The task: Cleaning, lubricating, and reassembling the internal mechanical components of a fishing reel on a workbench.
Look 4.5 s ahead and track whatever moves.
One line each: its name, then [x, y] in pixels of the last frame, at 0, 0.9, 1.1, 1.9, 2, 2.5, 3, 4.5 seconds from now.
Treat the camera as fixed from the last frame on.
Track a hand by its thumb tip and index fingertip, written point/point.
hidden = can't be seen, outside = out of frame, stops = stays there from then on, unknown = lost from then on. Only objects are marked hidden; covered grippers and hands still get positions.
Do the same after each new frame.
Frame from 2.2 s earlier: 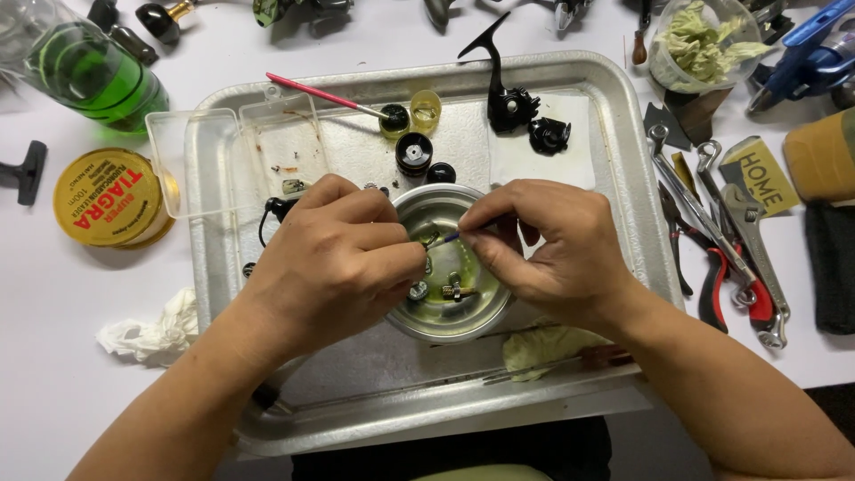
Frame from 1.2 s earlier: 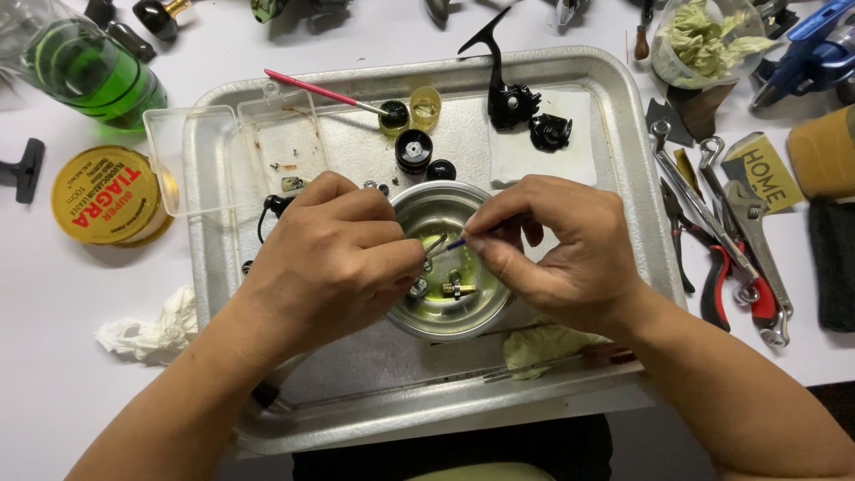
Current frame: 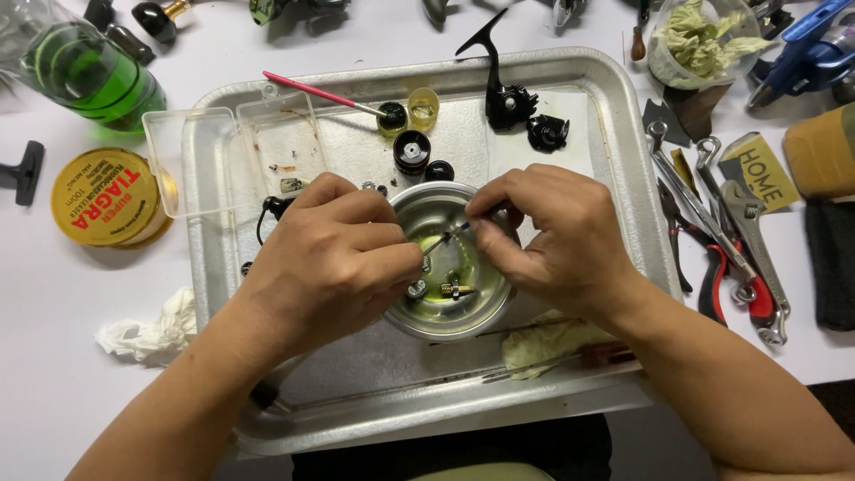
small blue-handled brush: [464, 226] [458, 231] [455, 241] [474, 221] [480, 220] [472, 231] [470, 234] hidden
thin steel shaft: [434, 246] [433, 252] [430, 253] [435, 244] [436, 243] [436, 250] [434, 255] [569, 158]
left hand: [409, 229]/[383, 272] [418, 239]/[386, 285] [420, 238]/[384, 285] [418, 234]/[406, 259] [414, 233]/[406, 256] [412, 226]/[404, 256] [407, 244]/[406, 255] [529, 140]/[538, 146]
right hand: [477, 220]/[473, 213] [471, 230]/[463, 222] [473, 232]/[469, 229] [491, 214]/[484, 209] [499, 209]/[496, 207] [491, 226]/[483, 220] [485, 225]/[479, 220] [465, 300]/[493, 321]

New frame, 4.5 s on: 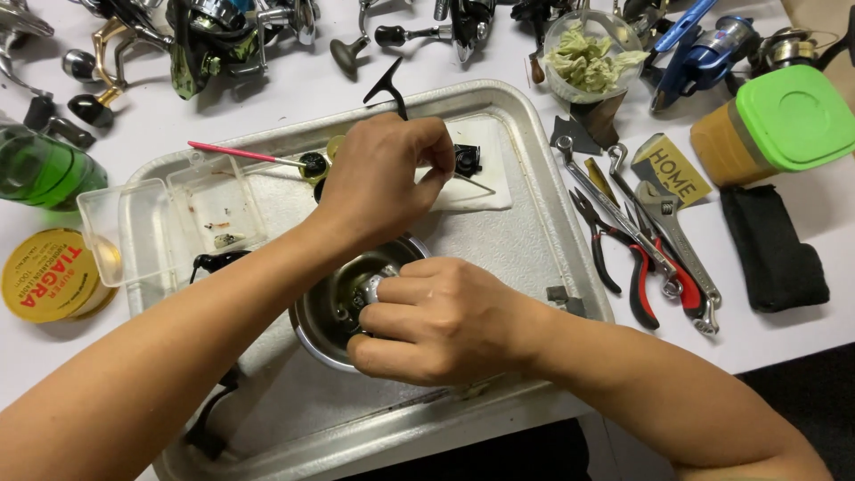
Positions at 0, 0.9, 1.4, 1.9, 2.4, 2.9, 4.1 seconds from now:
small blue-handled brush: hidden [390, 271] [390, 273] [388, 268] [387, 264] [365, 276] [364, 279]
small metal slider block: [338, 299] [338, 299] hidden hidden hidden [341, 279] [340, 291]
left hand: [435, 167]/[444, 172] [324, 297]/[313, 312] [347, 286]/[336, 307] [355, 273]/[347, 297] [335, 276]/[322, 296] [318, 277]/[334, 273] [328, 268]/[315, 327]
right hand: [353, 329]/[390, 345] [402, 255]/[399, 253] [402, 257]/[396, 259] [400, 267]/[397, 267] [400, 250]/[397, 251] [376, 270]/[374, 273] [376, 268]/[377, 273]

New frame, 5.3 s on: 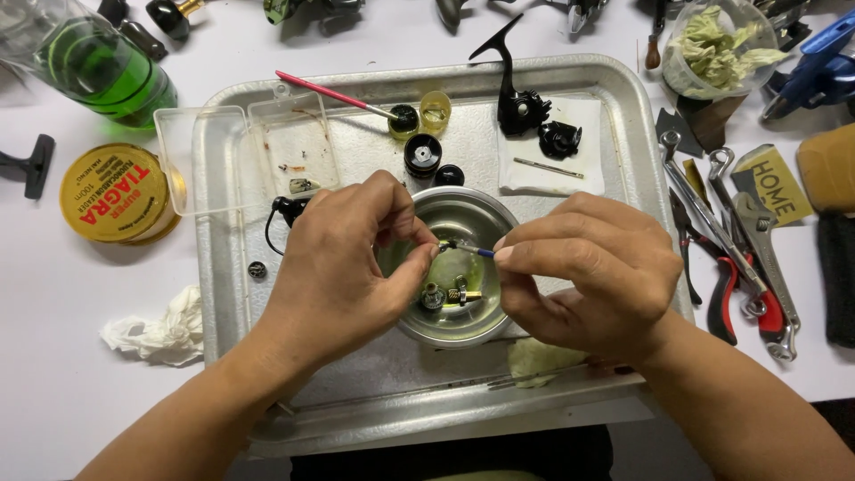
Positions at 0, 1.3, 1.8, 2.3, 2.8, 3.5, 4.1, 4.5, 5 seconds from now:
small blue-handled brush: [485, 253] hidden hidden hidden [491, 261] [491, 247] [491, 236] [482, 243] [476, 243]
small metal slider block: [442, 246] [451, 209] [495, 173] [528, 146] stops
brass pinion gear: [464, 295] [464, 295] [464, 295] [464, 295] [464, 295] [464, 295] [454, 245] [468, 247] [479, 263]
left hand: [424, 250]/[404, 243] [441, 211]/[435, 206] [523, 121]/[546, 123] [492, 111]/[522, 110] [448, 225]/[451, 225] [446, 261]/[455, 245] [429, 233]/[418, 246] [428, 236]/[417, 249] [440, 235]/[427, 246]
right hand: [496, 251]/[502, 257] [478, 296]/[492, 313] [483, 294]/[504, 316] [498, 269]/[502, 272] [496, 263]/[501, 266] [495, 270]/[499, 276] [500, 232]/[503, 233] [490, 240]/[488, 240] [486, 236]/[485, 238]

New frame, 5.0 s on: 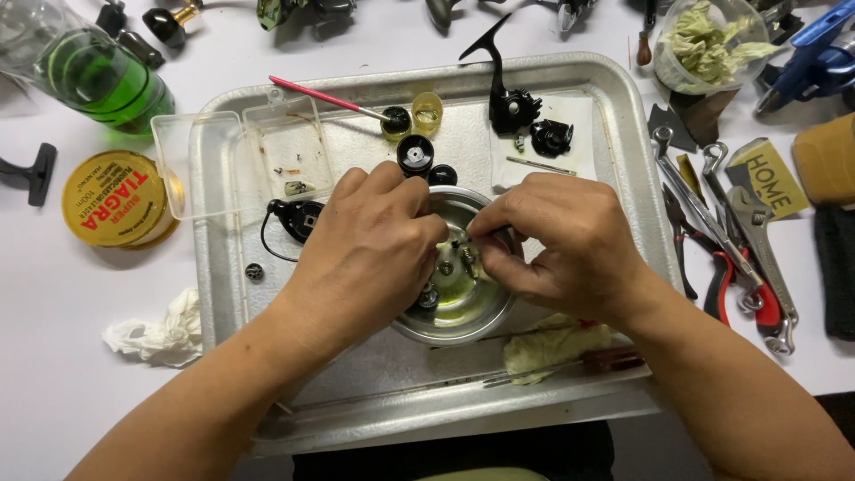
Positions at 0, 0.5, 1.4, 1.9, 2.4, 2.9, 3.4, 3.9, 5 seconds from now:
small blue-handled brush: [466, 240] [476, 248] [483, 239] [485, 242] [488, 233] [486, 235] [490, 226] hidden hidden
small silver ball bearing: [445, 267] hidden hidden [450, 241] [450, 237] [450, 238] [445, 235] hidden [582, 116]
left hand: [434, 233]/[421, 245] [450, 269]/[425, 265] [446, 245]/[426, 258] [445, 239]/[431, 245] [445, 241]/[432, 244] [443, 242]/[436, 241] [438, 234]/[430, 234] [431, 190]/[424, 195] [569, 95]/[560, 85]
right hand: [476, 234]/[475, 236] [486, 237]/[484, 240] [496, 225]/[494, 232] [498, 228]/[497, 237] [503, 222]/[501, 232] [501, 226]/[496, 229] [508, 218]/[503, 225] [473, 290]/[486, 293] [483, 278]/[500, 307]

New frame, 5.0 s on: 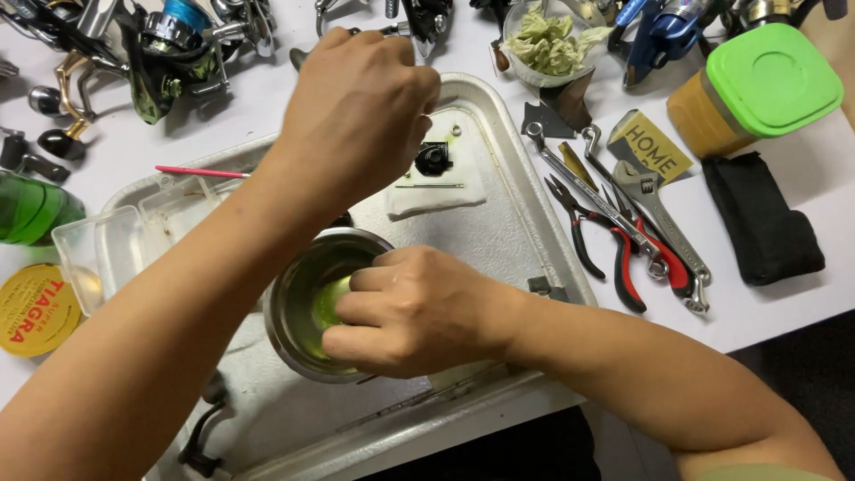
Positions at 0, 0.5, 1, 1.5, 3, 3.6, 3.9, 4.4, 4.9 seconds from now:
small blue-handled brush: hidden [363, 261] [364, 268] [365, 275] [355, 279] [345, 286] [341, 288] [319, 300] [331, 289]
brass pinion gear: [378, 287] [378, 287] [378, 287] [378, 287] [338, 306] [349, 305] stops
left hand: [424, 118]/[411, 112] [339, 289]/[338, 277] [372, 298]/[346, 298] [359, 316]/[348, 315] [343, 313]/[331, 304] [343, 303]/[329, 287] [341, 296]/[336, 267] [326, 294]/[330, 245] [323, 295]/[332, 254]
right hand: [343, 313]/[368, 336] [368, 246]/[370, 247] [381, 246]/[373, 253] [377, 252]/[369, 257] [363, 262]/[361, 272] [357, 281]/[351, 285] [355, 284]/[349, 288] [326, 310]/[336, 297] [338, 283]/[345, 284]

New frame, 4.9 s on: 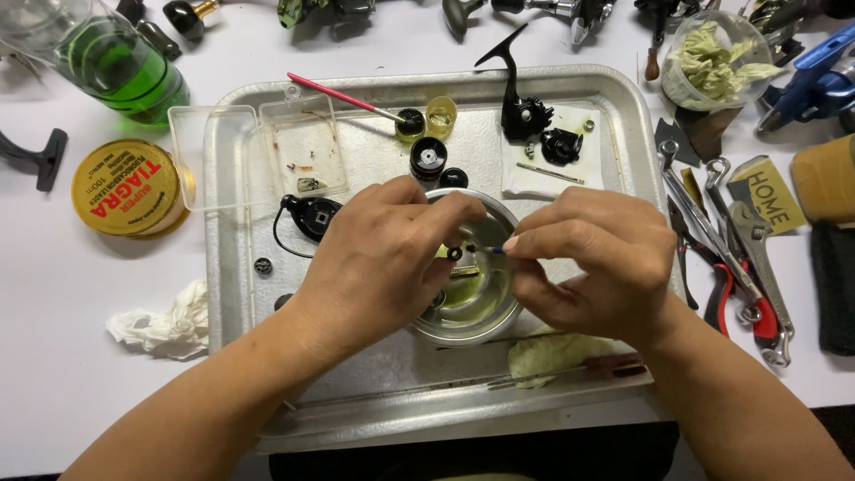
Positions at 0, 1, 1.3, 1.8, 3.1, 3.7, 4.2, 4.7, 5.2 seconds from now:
small blue-handled brush: [497, 251] [486, 241] [488, 243] [491, 241] [512, 239] [517, 247] [494, 249] [505, 239] [502, 234]
small black bushing ring: [454, 254] [451, 244] [448, 245] [444, 246] [451, 236] [450, 237] [454, 243] [457, 239] [446, 236]
left hand: [438, 254]/[473, 216] [454, 252]/[448, 241] [448, 250]/[435, 249] [449, 261]/[445, 244] [457, 246]/[450, 232] [448, 250]/[455, 219] [451, 248]/[458, 223] [466, 245]/[457, 230] [447, 251]/[445, 232]
right hand: [507, 247]/[514, 250] [499, 236]/[500, 234] [498, 239]/[502, 240] [500, 235]/[503, 237] [521, 228]/[531, 230] [527, 268]/[536, 247] [502, 253]/[510, 256] [511, 243]/[521, 240] [514, 227]/[517, 230]

